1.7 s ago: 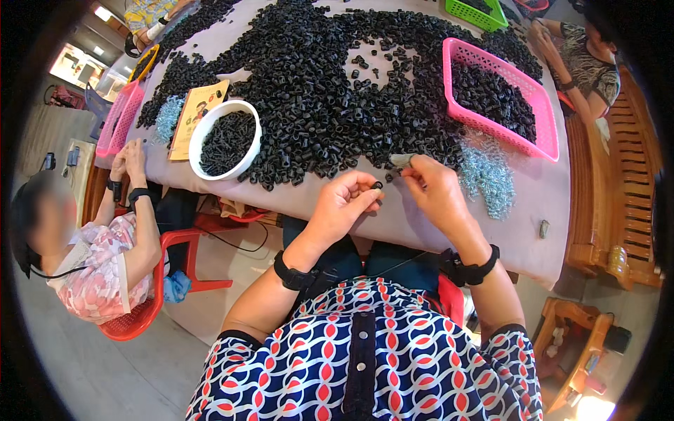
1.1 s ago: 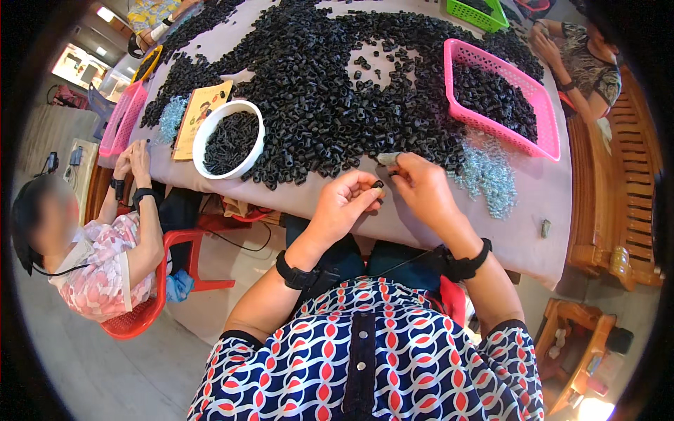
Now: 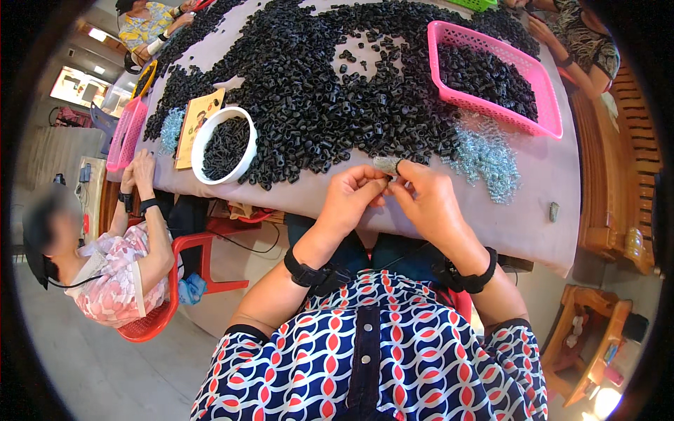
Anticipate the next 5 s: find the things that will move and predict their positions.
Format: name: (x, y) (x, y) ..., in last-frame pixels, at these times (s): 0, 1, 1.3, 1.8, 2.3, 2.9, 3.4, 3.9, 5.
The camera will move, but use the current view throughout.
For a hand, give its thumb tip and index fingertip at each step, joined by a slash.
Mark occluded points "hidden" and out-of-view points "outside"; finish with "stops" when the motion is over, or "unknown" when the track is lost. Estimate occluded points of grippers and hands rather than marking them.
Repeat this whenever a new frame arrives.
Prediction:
left hand: (383, 180)/(388, 179) (388, 177)/(396, 189) (388, 182)/(394, 195) (394, 179)/(398, 181) (393, 174)/(394, 160) (383, 173)/(382, 159) (393, 172)/(393, 161) (398, 173)/(396, 161) (387, 171)/(389, 155)
right hand: (396, 185)/(400, 177) (384, 188)/(397, 177) (386, 189)/(397, 186) (424, 155)/(442, 155) (495, 81)/(498, 73) (566, 357)/(560, 349) (590, 391)/(592, 385) unknown

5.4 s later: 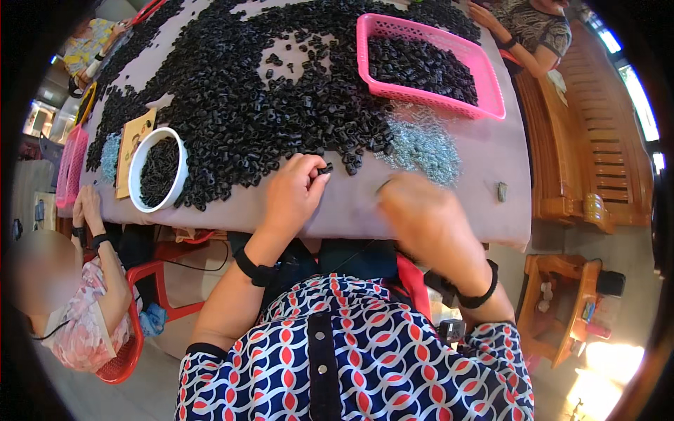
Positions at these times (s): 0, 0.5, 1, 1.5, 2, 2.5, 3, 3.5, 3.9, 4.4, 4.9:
black plastic cord-lock shell: (322, 171) (313, 177) (305, 184) (317, 187) (330, 190) (331, 192) (333, 196) (329, 215) (311, 209) (285, 190) (300, 189)
black plastic cord-lock plunger: hidden hidden hidden hidden hidden (301, 174) (301, 174) (301, 174) (301, 174) (308, 175) (316, 176)
left hand: (324, 177)/(320, 167) (319, 181)/(319, 169) (309, 188)/(311, 172) (323, 181)/(326, 165) (326, 198)/(329, 186) (328, 201)/(336, 179) (326, 199)/(330, 183) (326, 221)/(332, 211) (313, 215)/(318, 206) (285, 197)/(287, 188) (299, 195)/(301, 187)
right hand: (387, 220)/(393, 213) (416, 175)/(418, 171) (422, 180)/(427, 176) (420, 182)/(426, 178) (353, 191)/(364, 183) (353, 199)/(362, 191) (347, 200)/(358, 187) (341, 211)/(352, 194) (313, 202)/(325, 184) (300, 177)/(296, 164) (322, 177)/(323, 167)

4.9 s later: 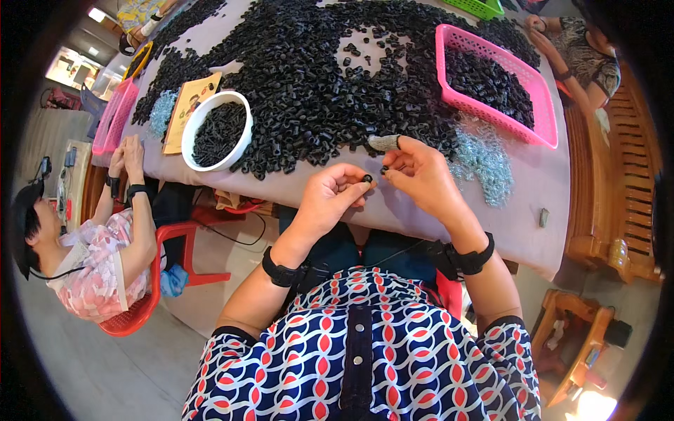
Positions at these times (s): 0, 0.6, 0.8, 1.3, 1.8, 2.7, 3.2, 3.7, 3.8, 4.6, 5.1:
black plastic cord-lock shell: (366, 179) (384, 185) (385, 180) (385, 179) hidden hidden hidden hidden hidden hidden hidden
black plastic cord-lock shell: hidden hidden hidden hidden hidden hidden hidden hidden hidden (405, 173) (409, 187)
left hand: (365, 184)/(367, 177) (382, 189)/(385, 184) (383, 184)/(386, 180) (381, 175)/(386, 177) (383, 171)/(388, 169) (391, 180)/(385, 195) (391, 185)/(384, 200) (389, 187)/(391, 187) (388, 187)/(389, 185) (399, 180)/(402, 167) (405, 190)/(407, 184)
right hand: (390, 172)/(393, 163) (393, 179)/(405, 172) (392, 174)/(403, 172) (392, 168)/(400, 167) (382, 184)/(389, 170) (389, 189)/(401, 180) (393, 195)/(406, 186) (512, 114)/(518, 106) (512, 121)/(516, 113) (460, 202)/(465, 197) (452, 202)/(460, 200)

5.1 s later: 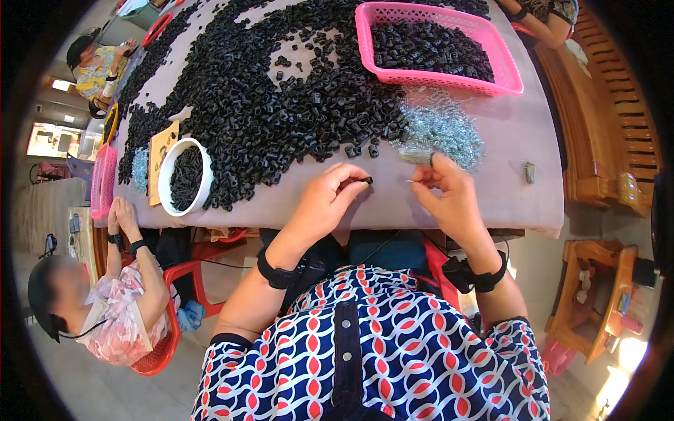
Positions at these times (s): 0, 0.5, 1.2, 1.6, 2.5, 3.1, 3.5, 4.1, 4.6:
black plastic cord-lock shell: (366, 181) (363, 199) (335, 179) (337, 180) (343, 184) (350, 187) (349, 190) (345, 182) hidden
small metal spring: (410, 182) (366, 197) hidden hidden hidden hidden hidden hidden hidden
black plastic cord-lock plunger: hidden hidden (355, 152) (354, 151) (343, 178) (350, 181) (349, 185) (346, 177) hidden
left hand: (362, 185)/(365, 178) (358, 202)/(367, 197) (333, 185)/(336, 181) (334, 186)/(338, 182) (342, 187)/(346, 184) (347, 189)/(353, 187) (347, 193)/(354, 191) (341, 180)/(348, 177) (340, 173)/(346, 170)
right hand: (415, 185)/(424, 179) (372, 195)/(376, 192) (369, 147)/(363, 139) (370, 146)/(367, 140) (347, 177)/(356, 173) (356, 180)/(352, 177) (355, 185)/(349, 178) (355, 180)/(356, 168) (339, 189)/(348, 172)

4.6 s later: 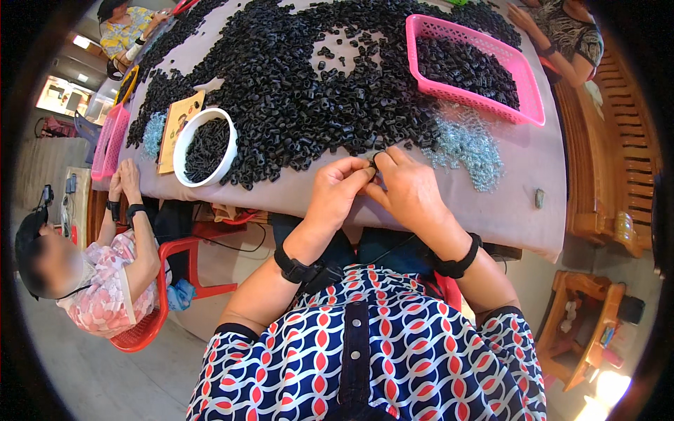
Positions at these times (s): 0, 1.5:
right hand: (368, 185)/(380, 170) (467, 154)/(474, 151)

